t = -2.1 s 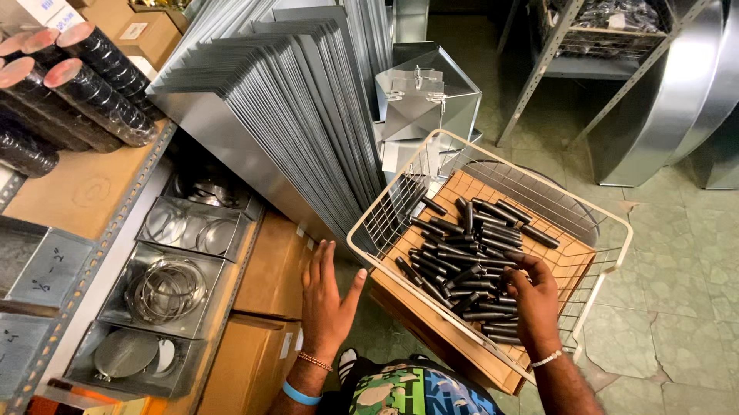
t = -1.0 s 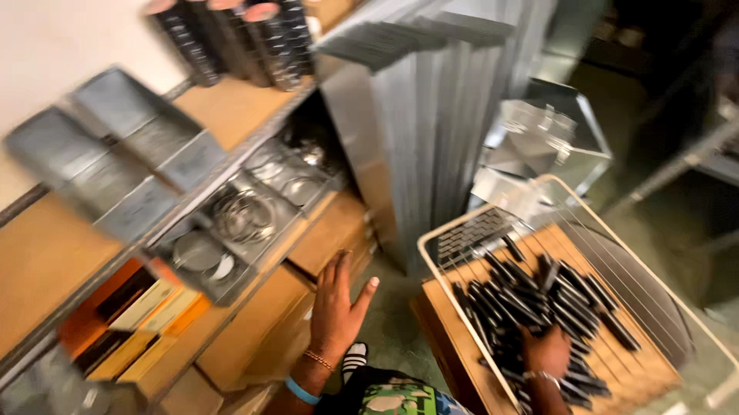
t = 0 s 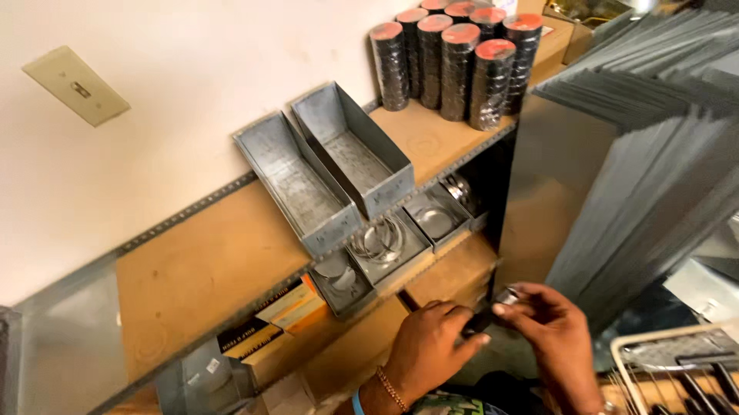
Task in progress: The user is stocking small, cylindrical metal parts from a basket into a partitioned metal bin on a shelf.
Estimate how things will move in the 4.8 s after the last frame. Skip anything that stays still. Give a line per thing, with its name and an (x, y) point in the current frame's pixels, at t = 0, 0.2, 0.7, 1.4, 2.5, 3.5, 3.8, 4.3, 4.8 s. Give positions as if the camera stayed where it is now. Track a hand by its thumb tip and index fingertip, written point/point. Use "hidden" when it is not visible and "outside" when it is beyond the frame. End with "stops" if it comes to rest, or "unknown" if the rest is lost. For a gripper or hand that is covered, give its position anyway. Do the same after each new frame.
short black pipe nipple: (488, 312) (449, 274) (367, 159) hidden (356, 131) stops
short black pipe nipple: hidden hidden hidden hidden hidden outside (604, 272) (374, 123) (363, 127)
left hand: (486, 338)/(465, 329) (452, 294)/(433, 297) (302, 215)/(258, 218) (291, 221)/(289, 210) (555, 325)/(548, 298) (462, 306)/(459, 292) (393, 286)/(391, 272) (306, 253)/(303, 245) (279, 255)/(271, 248)
right hand: (500, 312)/(515, 290) (450, 288)/(450, 270) (367, 157)/(375, 152) (327, 154)/(319, 151) outside outside (594, 271)/(595, 261) (377, 144)/(384, 132) (329, 146)/(333, 149)

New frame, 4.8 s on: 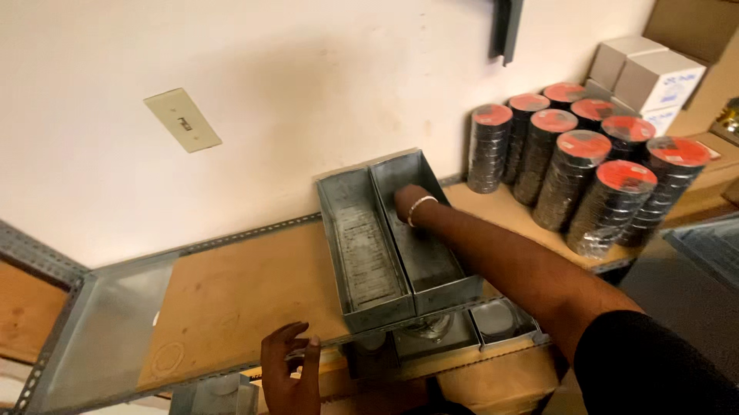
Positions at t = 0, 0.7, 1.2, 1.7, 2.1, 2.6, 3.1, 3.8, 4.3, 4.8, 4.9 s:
short black pipe nipple: (445, 220) (436, 208) stops
short black pipe nipple: hidden hidden hidden outside outside outside (710, 376) (508, 251) (432, 204) stops
left hand: (313, 339)/(308, 326) (401, 376)/(408, 363) outside outside outside outside (402, 372)/(406, 363) (331, 339)/(330, 331) (331, 337)/(334, 333) (487, 413)/(491, 404) outside
right hand: (405, 211)/(409, 214) (626, 381)/(636, 366) outside outside outside outside (684, 385)/(708, 377) (423, 209)/(429, 203) (460, 186)/(466, 172) outside outside

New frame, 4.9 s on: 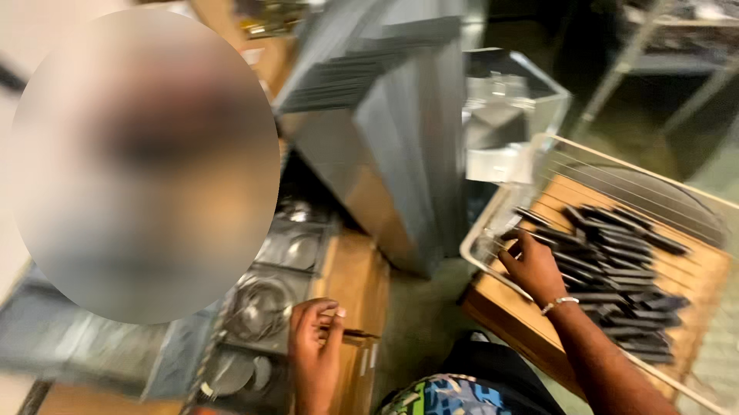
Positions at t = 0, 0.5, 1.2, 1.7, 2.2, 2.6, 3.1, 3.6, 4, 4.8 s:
short black pipe nipple: hidden (548, 221) (531, 199) (419, 188) (193, 224) hidden hidden hidden (124, 256) (124, 256)
short black pipe nipple: hidden hidden hidden hidden hidden hidden hidden hidden (527, 218) (527, 200)
left hand: (339, 315)/(337, 307) (417, 282)/(413, 279) (356, 345)/(350, 342) (198, 396)/(194, 391) outside outside outside (307, 313)/(300, 302) (363, 272)/(359, 270) (341, 273)/(329, 271)
right hand: (504, 254)/(501, 242) (537, 228)/(543, 221) (527, 210)/(531, 200) (418, 198)/(418, 184) (193, 246)/(187, 222) (133, 262)/(138, 253) (107, 267)/(109, 260) (385, 205)/(385, 194) (536, 226)/(535, 216) (520, 202)/(530, 202)

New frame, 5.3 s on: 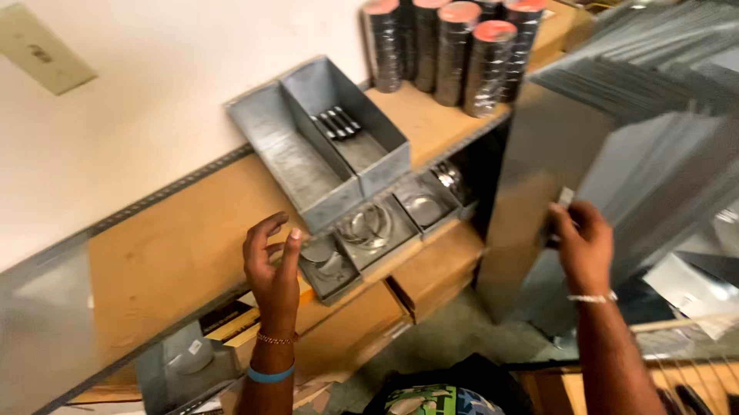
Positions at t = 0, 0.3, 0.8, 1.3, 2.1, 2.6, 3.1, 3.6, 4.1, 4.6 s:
short black pipe nipple: (560, 216) (409, 132) (359, 125) (320, 119) stops
short black pipe nipple: hidden hidden hidden hidden (677, 393) (672, 378) (686, 329) (460, 144) (281, 142) (265, 153)
left hand: (294, 234)/(288, 218) (263, 232)/(252, 218) (237, 238)/(228, 231) (252, 227)/(244, 219) (498, 270)/(495, 246) (607, 338)/(596, 311) (466, 305)/(453, 285) (342, 256)/(337, 243) (255, 280)/(254, 274) (260, 269)/(265, 267)
right hand: (554, 207)/(555, 214) (401, 131)/(409, 129) (308, 122)/(313, 127) (322, 90)/(326, 80) (659, 391)/(670, 392) (662, 379)/(677, 377) (683, 331)/(687, 327) (455, 162)/(462, 146) (279, 139)/(285, 132) (266, 133)/(270, 136)

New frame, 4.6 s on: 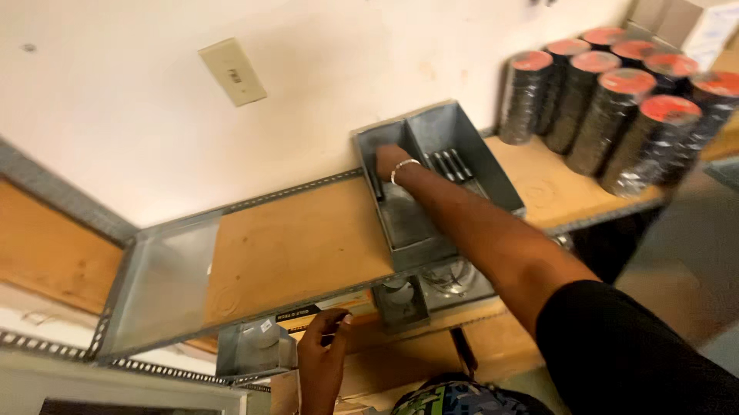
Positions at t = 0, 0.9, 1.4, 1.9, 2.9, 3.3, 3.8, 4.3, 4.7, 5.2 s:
short black pipe nipple: (376, 184) (396, 173) stops
short black pipe nipple: hidden outside outside outside (452, 154) (437, 165) (447, 158) (462, 149) stops
left hand: (347, 318)/(352, 316) outside outside outside (408, 323)/(409, 326) (397, 320)/(397, 322) (476, 335)/(477, 340) outside outside outside
right hand: (381, 164)/(384, 166) outside outside outside (461, 148)/(470, 136) (441, 138)/(442, 141) (639, 196)/(637, 181) outside outside outside

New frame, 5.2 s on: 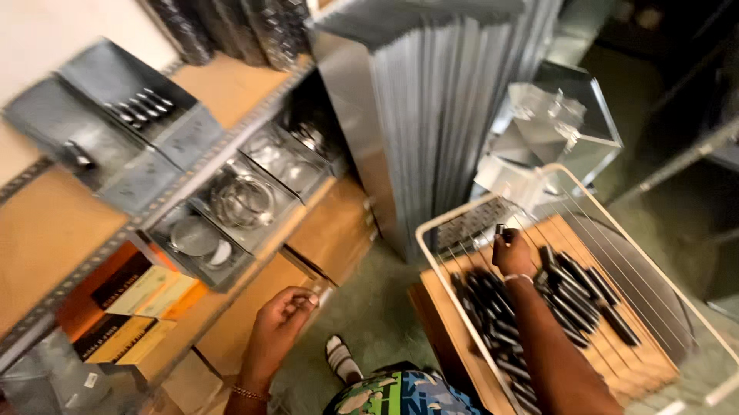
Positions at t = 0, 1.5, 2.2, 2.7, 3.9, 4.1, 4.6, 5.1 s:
short black pipe nipple: (499, 243) (144, 128) (137, 113) (132, 100) (132, 100) (132, 100) hidden hidden
short black pipe nipple: hidden hidden hidden (514, 280) (257, 132) (158, 82) (145, 109) (119, 84)
left hand: (312, 302)/(318, 303) (144, 268)/(155, 270) (263, 236)/(267, 234) (344, 242)/(347, 241) (203, 259)/(211, 262) (181, 257)/(189, 258) (151, 261)/(162, 262) (172, 243)/(183, 244)
right hand: (497, 235)/(502, 234) (129, 115)/(138, 111) (367, 149)/(369, 139) (491, 284)/(506, 272) (250, 136)/(255, 119) (159, 92)/(161, 80) (136, 98)/(143, 102) (125, 70)/(117, 54)

